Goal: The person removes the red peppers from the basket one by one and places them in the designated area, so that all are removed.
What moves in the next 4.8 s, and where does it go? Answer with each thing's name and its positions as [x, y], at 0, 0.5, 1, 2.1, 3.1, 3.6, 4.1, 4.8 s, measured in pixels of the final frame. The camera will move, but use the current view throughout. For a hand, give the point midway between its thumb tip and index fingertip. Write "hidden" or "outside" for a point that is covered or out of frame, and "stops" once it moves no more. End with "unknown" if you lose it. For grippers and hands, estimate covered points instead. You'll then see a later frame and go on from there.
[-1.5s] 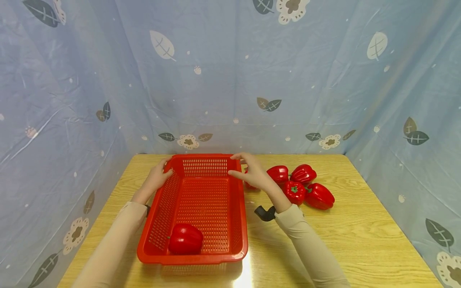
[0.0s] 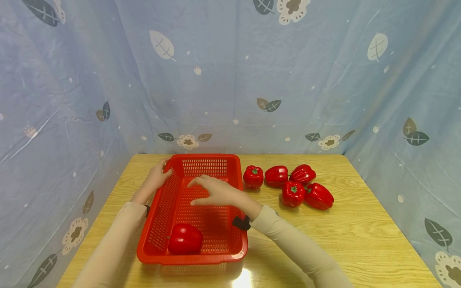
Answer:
red bell pepper: [185, 239] [185, 239] [185, 239] [186, 239] [187, 238] [186, 238] [184, 233] [190, 213]
right hand: [190, 198] [183, 211] [182, 226] [182, 240] [187, 238] [189, 236] [188, 232] [195, 212]

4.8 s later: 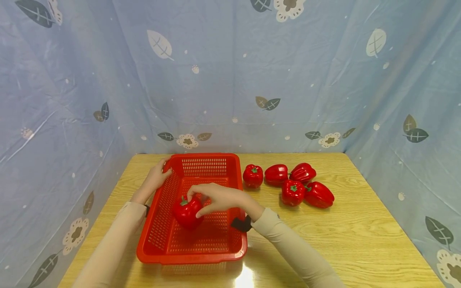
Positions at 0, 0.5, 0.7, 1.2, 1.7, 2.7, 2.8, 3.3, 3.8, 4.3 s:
red bell pepper: [188, 213] [197, 203] [200, 200] [212, 191] [228, 185] [254, 181] [256, 181] [259, 189] [261, 194] [261, 195]
right hand: [194, 212] [203, 203] [207, 199] [220, 192] [236, 187] [262, 184] [264, 184] [266, 191] [265, 197] [266, 198]

